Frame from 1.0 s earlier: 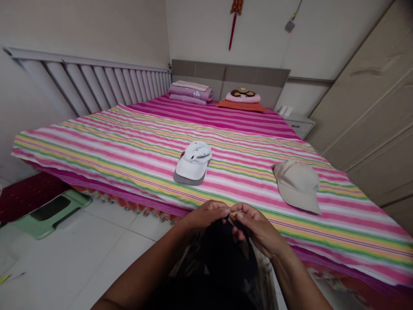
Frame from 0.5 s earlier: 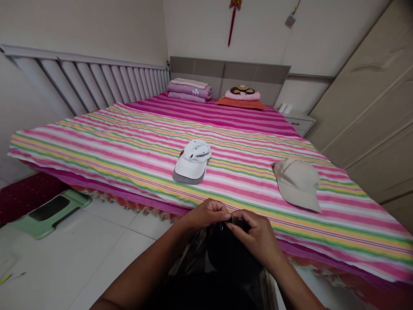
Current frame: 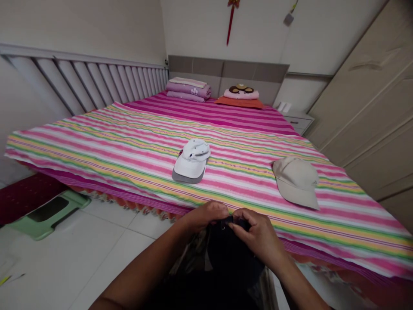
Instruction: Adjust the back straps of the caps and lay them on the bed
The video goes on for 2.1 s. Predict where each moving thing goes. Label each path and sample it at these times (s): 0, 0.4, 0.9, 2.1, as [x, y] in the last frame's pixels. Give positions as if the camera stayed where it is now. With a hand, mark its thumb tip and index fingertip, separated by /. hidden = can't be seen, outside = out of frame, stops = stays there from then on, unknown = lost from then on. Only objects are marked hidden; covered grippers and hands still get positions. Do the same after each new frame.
left hand: [230, 213]/[225, 221] [222, 206]/[216, 209] [224, 208]/[218, 211] [225, 211]/[218, 214]
right hand: [232, 223]/[233, 223] [244, 216]/[242, 228] [256, 217]/[251, 224] [258, 236]/[248, 234]

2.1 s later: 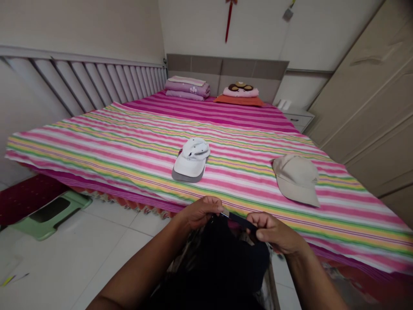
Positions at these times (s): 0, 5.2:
navy baseball cap: [234, 258] [245, 228]
left hand: [225, 209]/[218, 212] [216, 192]/[228, 193]

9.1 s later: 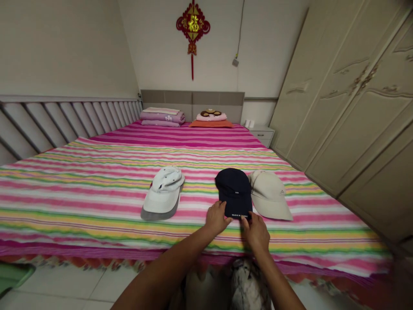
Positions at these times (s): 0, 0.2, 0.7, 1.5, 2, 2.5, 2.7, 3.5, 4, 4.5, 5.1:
white baseball cap: [165, 189] [165, 189] [165, 189] [148, 190] [135, 189] [136, 192] [135, 192] [176, 192] [209, 258] [203, 266] [201, 280]
gray baseball cap with white lettering: [157, 216] [157, 216] [157, 216] [136, 223] [123, 222] [123, 202] stops
left hand: [231, 219]/[225, 202] [223, 227]/[222, 211] [156, 218]/[155, 220] [132, 212]/[131, 206] [122, 213]/[120, 207] [117, 213]/[113, 220] [116, 213]/[110, 219] [163, 233]/[164, 213] [172, 245]/[189, 246] [157, 224]/[180, 216] [164, 229]/[175, 228]
right hand: [244, 215]/[249, 212] [237, 228]/[238, 229] [214, 262]/[216, 270] [209, 263]/[213, 273] [210, 264]/[214, 276] [209, 270]/[214, 281] [211, 270]/[215, 281] [207, 242]/[203, 244] [221, 242]/[210, 221] [238, 246]/[223, 237] [233, 265]/[222, 248]

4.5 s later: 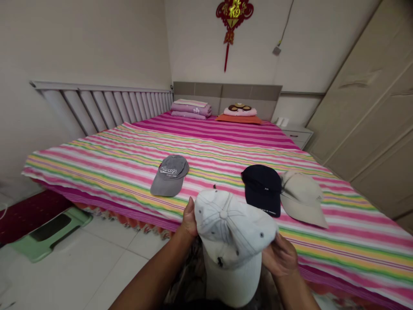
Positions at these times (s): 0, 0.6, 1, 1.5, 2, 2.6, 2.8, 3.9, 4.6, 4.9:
white baseball cap: [234, 241] [232, 250] [234, 266] [233, 273] [229, 277] [229, 277] [228, 277] [228, 267] [227, 268] [230, 270]
left hand: [195, 198]/[214, 197] [202, 203]/[209, 205] [213, 223]/[218, 220] [225, 226]/[230, 220] [232, 224]/[234, 218] [236, 228]/[235, 221] [235, 230]/[233, 224] [225, 222]/[229, 220] [227, 226]/[225, 223] [229, 228]/[226, 226]
right hand: [273, 231]/[256, 221] [268, 245]/[255, 230] [275, 250]/[266, 247] [274, 246]/[255, 221] [265, 233]/[259, 218] [235, 233]/[241, 226] [235, 232]/[240, 225] [245, 223]/[245, 232] [239, 224]/[242, 235] [239, 226]/[242, 235]

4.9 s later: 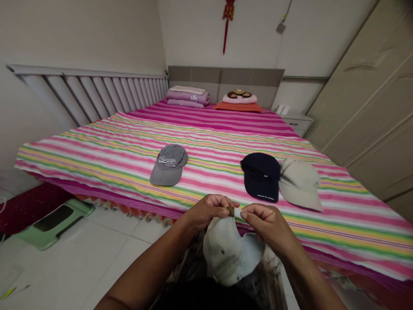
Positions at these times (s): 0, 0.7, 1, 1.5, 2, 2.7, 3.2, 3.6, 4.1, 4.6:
left hand: [230, 213]/[227, 211] [233, 215]/[229, 213] [232, 216]/[229, 214] [232, 216]/[229, 214] [234, 216]/[230, 214] [232, 212]/[234, 209] [234, 216]/[234, 207] [233, 219]/[232, 209] [228, 215]/[226, 204] [228, 215]/[226, 202]
right hand: [239, 211]/[242, 220] [241, 212]/[243, 222] [240, 213]/[242, 222] [238, 213]/[238, 220] [238, 211]/[240, 221] [237, 209]/[238, 219] [234, 210]/[238, 219] [235, 214]/[240, 221] [231, 215]/[236, 224] [231, 216]/[236, 226]

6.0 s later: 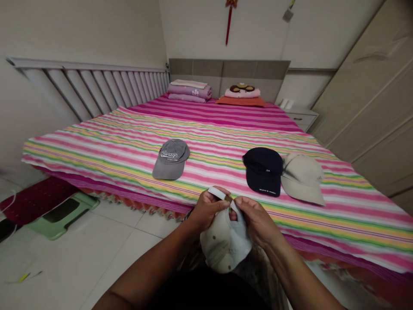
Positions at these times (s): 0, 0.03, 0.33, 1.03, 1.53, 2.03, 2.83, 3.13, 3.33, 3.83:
white baseball cap: [225, 240] [224, 240] [222, 231] [231, 242] [233, 251] [234, 253] [234, 256] [235, 257] [235, 258] [233, 251]
left hand: [229, 203]/[226, 193] [227, 201]/[224, 192] [218, 189]/[214, 181] [225, 199]/[220, 189] [220, 201]/[221, 204] [225, 215]/[225, 206] [228, 218]/[229, 206] [230, 219]/[231, 207] [228, 218]/[231, 211] [226, 204]/[224, 212]
right hand: [236, 199]/[236, 209] [237, 198]/[235, 207] [231, 219]/[224, 212] [255, 215]/[246, 218] [255, 219]/[246, 222] [247, 209]/[243, 219] [234, 215]/[232, 218] [232, 213]/[238, 227] [233, 216]/[240, 228] [245, 208]/[241, 216]

